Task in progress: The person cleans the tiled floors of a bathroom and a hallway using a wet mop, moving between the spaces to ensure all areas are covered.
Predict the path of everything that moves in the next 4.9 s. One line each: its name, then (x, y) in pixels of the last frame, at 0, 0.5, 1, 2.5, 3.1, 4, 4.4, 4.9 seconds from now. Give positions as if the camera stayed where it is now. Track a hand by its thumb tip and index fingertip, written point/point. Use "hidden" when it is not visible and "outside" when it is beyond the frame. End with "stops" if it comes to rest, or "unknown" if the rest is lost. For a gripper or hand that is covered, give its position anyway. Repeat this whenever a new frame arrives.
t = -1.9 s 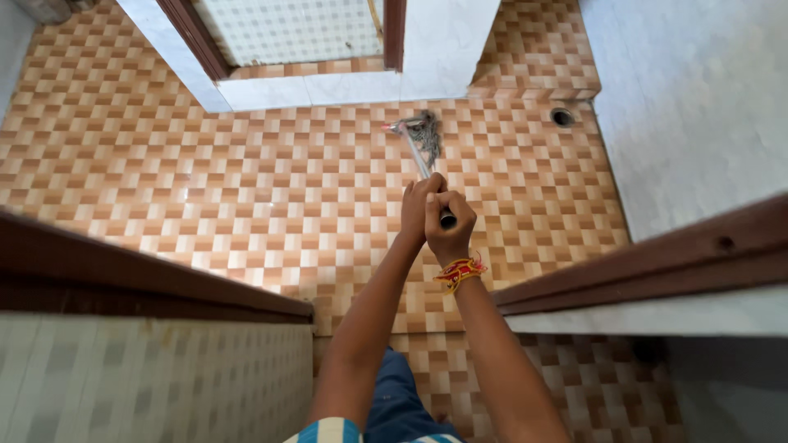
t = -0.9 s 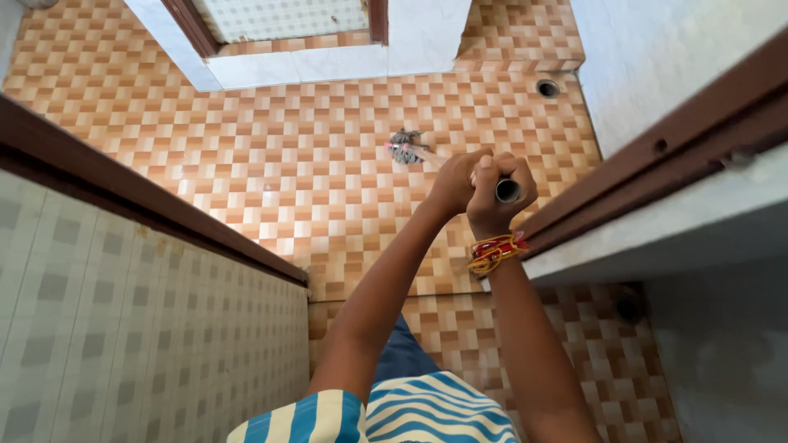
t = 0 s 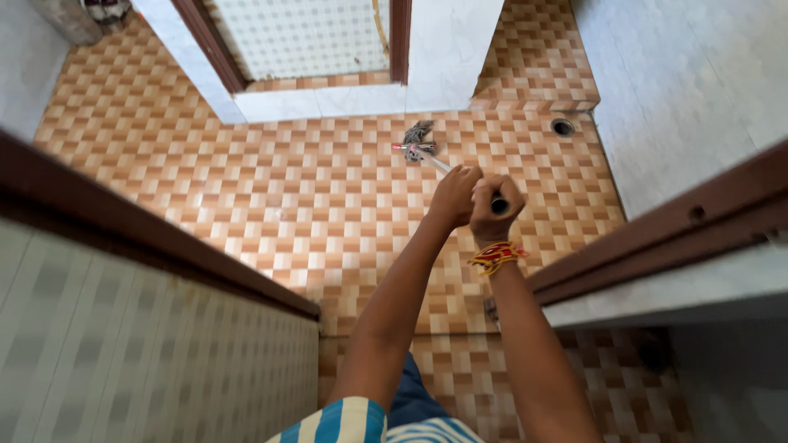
grey string mop with metal handle: (422, 153) (424, 271) (411, 207) (303, 253) (262, 143) (349, 288) (260, 215) (211, 186)
left hand: (482, 194)/(478, 184) (554, 296)/(537, 281) (549, 252)/(525, 237) (427, 231)/(412, 239) (333, 156)/(324, 161) (435, 221)/(421, 234) (355, 186)/(348, 197) (294, 188)/(288, 188)
right hand: (483, 179)/(482, 192) (569, 281)/(568, 305) (561, 224)/(564, 239) (418, 243)/(425, 251) (304, 150)/(310, 157) (443, 233)/(457, 238) (354, 186)/(364, 192) (284, 186)/(293, 192)

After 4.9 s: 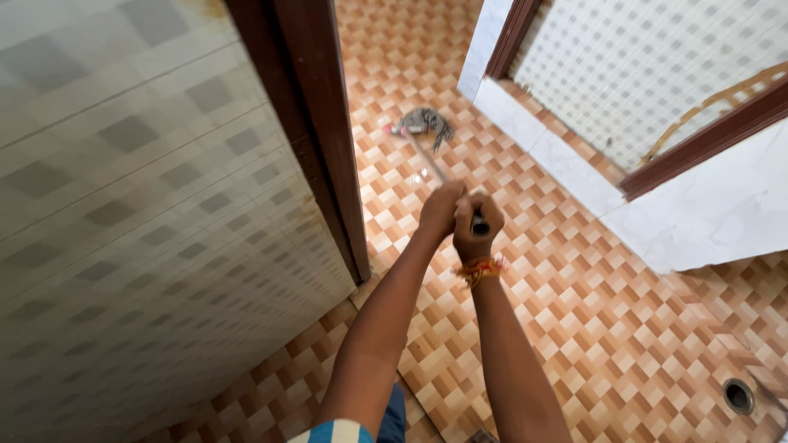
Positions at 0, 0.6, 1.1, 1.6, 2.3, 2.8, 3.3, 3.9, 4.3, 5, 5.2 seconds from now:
grey string mop with metal handle: (416, 141) (429, 319) (433, 311) (454, 114) (468, 112) (487, 190) (439, 110) (419, 104) (468, 207) (385, 124) (358, 96)
left hand: (466, 200)/(461, 195) (517, 339)/(503, 336) (530, 297)/(516, 294) (501, 154)/(497, 153) (531, 153)/(527, 148) (579, 188)/(562, 190) (509, 156)/(499, 152) (496, 135)/(481, 136) (579, 199)/(560, 206) (447, 110)/(440, 120) (421, 100)/(407, 98)
right hand: (464, 200)/(464, 211) (526, 381)/(524, 398) (532, 329)/(534, 350) (485, 147)/(491, 158) (525, 136)/(524, 146) (600, 172)/(602, 195) (506, 132)/(513, 145) (485, 113)/(491, 126) (619, 196)/(632, 212) (450, 97)/(458, 113) (423, 80)/(428, 91)

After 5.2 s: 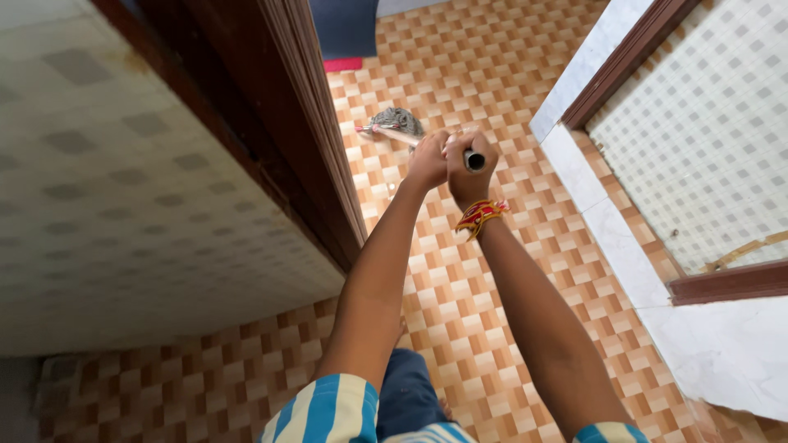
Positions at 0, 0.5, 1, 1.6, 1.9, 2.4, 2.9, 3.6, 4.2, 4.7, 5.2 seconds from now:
grey string mop with metal handle: (395, 133) (393, 128) (409, 245) (541, 375) (654, 406) outside outside outside outside outside outside
left hand: (461, 152)/(450, 145) (429, 139)/(431, 138) (491, 194)/(473, 187) outside/(776, 406) outside outside outside outside outside outside outside
right hand: (455, 141)/(456, 152) (411, 135)/(420, 149) (457, 194)/(477, 214) outside outside outside outside outside outside outside outside

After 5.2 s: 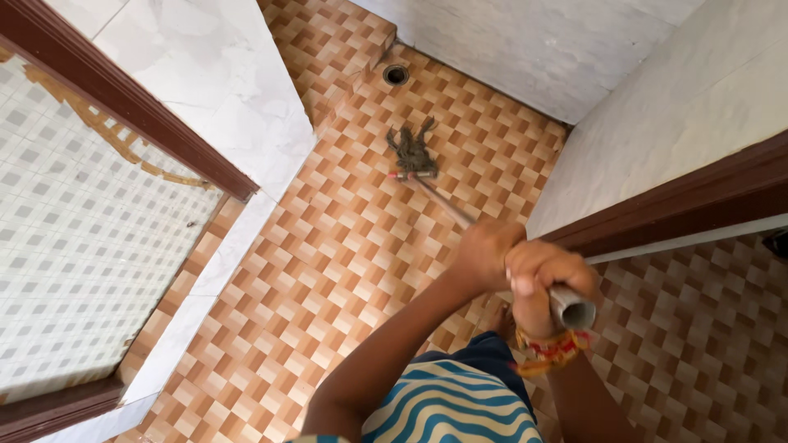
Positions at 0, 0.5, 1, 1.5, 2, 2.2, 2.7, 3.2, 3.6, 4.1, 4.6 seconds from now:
grey string mop with metal handle: (422, 182) (414, 146) (384, 178) (379, 145) (376, 185) (378, 204) (384, 164) (386, 132) (391, 171) (397, 108) (381, 144)
left hand: (533, 263)/(515, 246) (499, 191)/(490, 183) (475, 179)/(465, 157) (445, 100)/(437, 100) (459, 117)/(442, 121) (460, 112)/(451, 101) (453, 145)/(448, 142) (427, 140)/(427, 145) (475, 101)/(471, 101) (419, 130)/(425, 142) (448, 100)/(437, 98)
right hand: (524, 273)/(538, 276) (476, 191)/(481, 200) (439, 166)/(457, 181) (408, 74)/(430, 98) (410, 81)/(434, 115) (419, 61)/(445, 85) (426, 134)/(435, 146) (398, 141)/(414, 160) (454, 63)/(465, 100) (401, 128)/(412, 148) (404, 60)/(420, 90)

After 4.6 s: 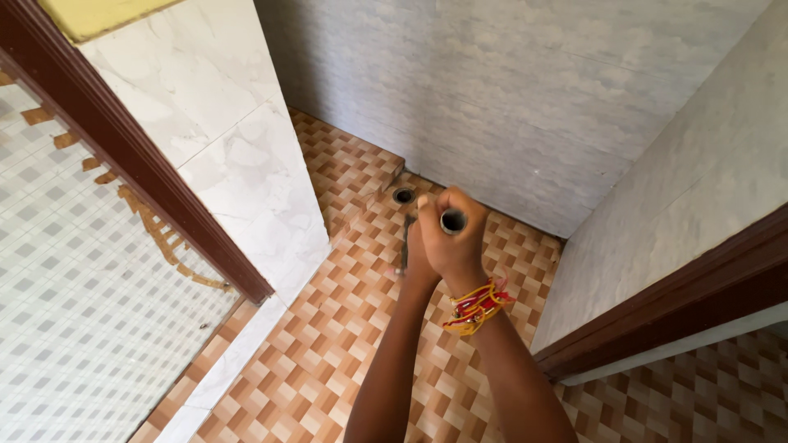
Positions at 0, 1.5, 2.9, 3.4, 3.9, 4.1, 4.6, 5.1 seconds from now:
grey string mop with metal handle: (404, 258) (401, 272) (408, 234) (415, 236) (393, 246) (371, 246) (322, 291) (232, 400)
left hand: (458, 224)/(449, 222) (466, 230)/(462, 230) (465, 241)/(461, 243) (466, 257)/(462, 259) (452, 261)/(445, 261) (428, 265)/(425, 269) (409, 305)/(410, 305) (328, 435)/(335, 425)
right hand: (426, 198)/(438, 219) (443, 215)/(456, 232) (448, 230)/(457, 249) (445, 253)/(455, 272) (425, 245)/(433, 266) (394, 254)/(401, 275) (359, 294)/(361, 320) (262, 411)/outside

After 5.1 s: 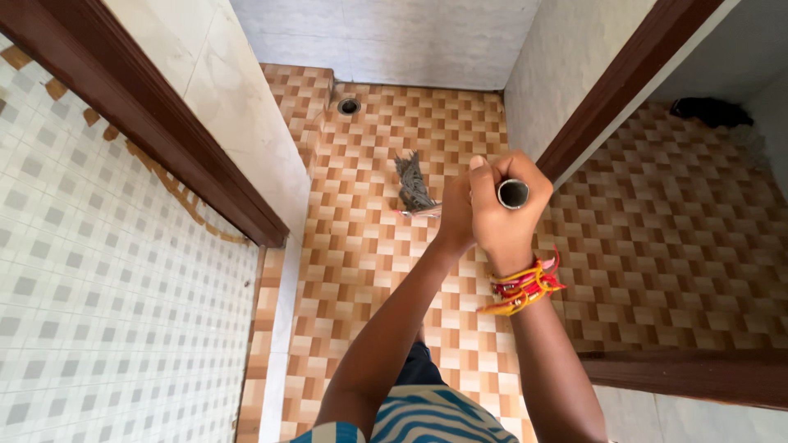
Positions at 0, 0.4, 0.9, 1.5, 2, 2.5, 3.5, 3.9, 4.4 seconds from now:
grey string mop with metal handle: (420, 207) (407, 167) (402, 87) (442, 218) (437, 283) (395, 212) outside outside outside
left hand: (504, 191)/(496, 193) (488, 152)/(478, 157) (440, 106)/(435, 120) (520, 205)/(508, 203) (534, 228)/(518, 220) (492, 187)/(479, 169) outside outside outside
right hand: (480, 165)/(493, 195) (456, 106)/(473, 129) (414, 74)/(429, 93) (503, 191)/(523, 210) (532, 238)/(545, 247) (482, 169)/(496, 171) outside outside outside

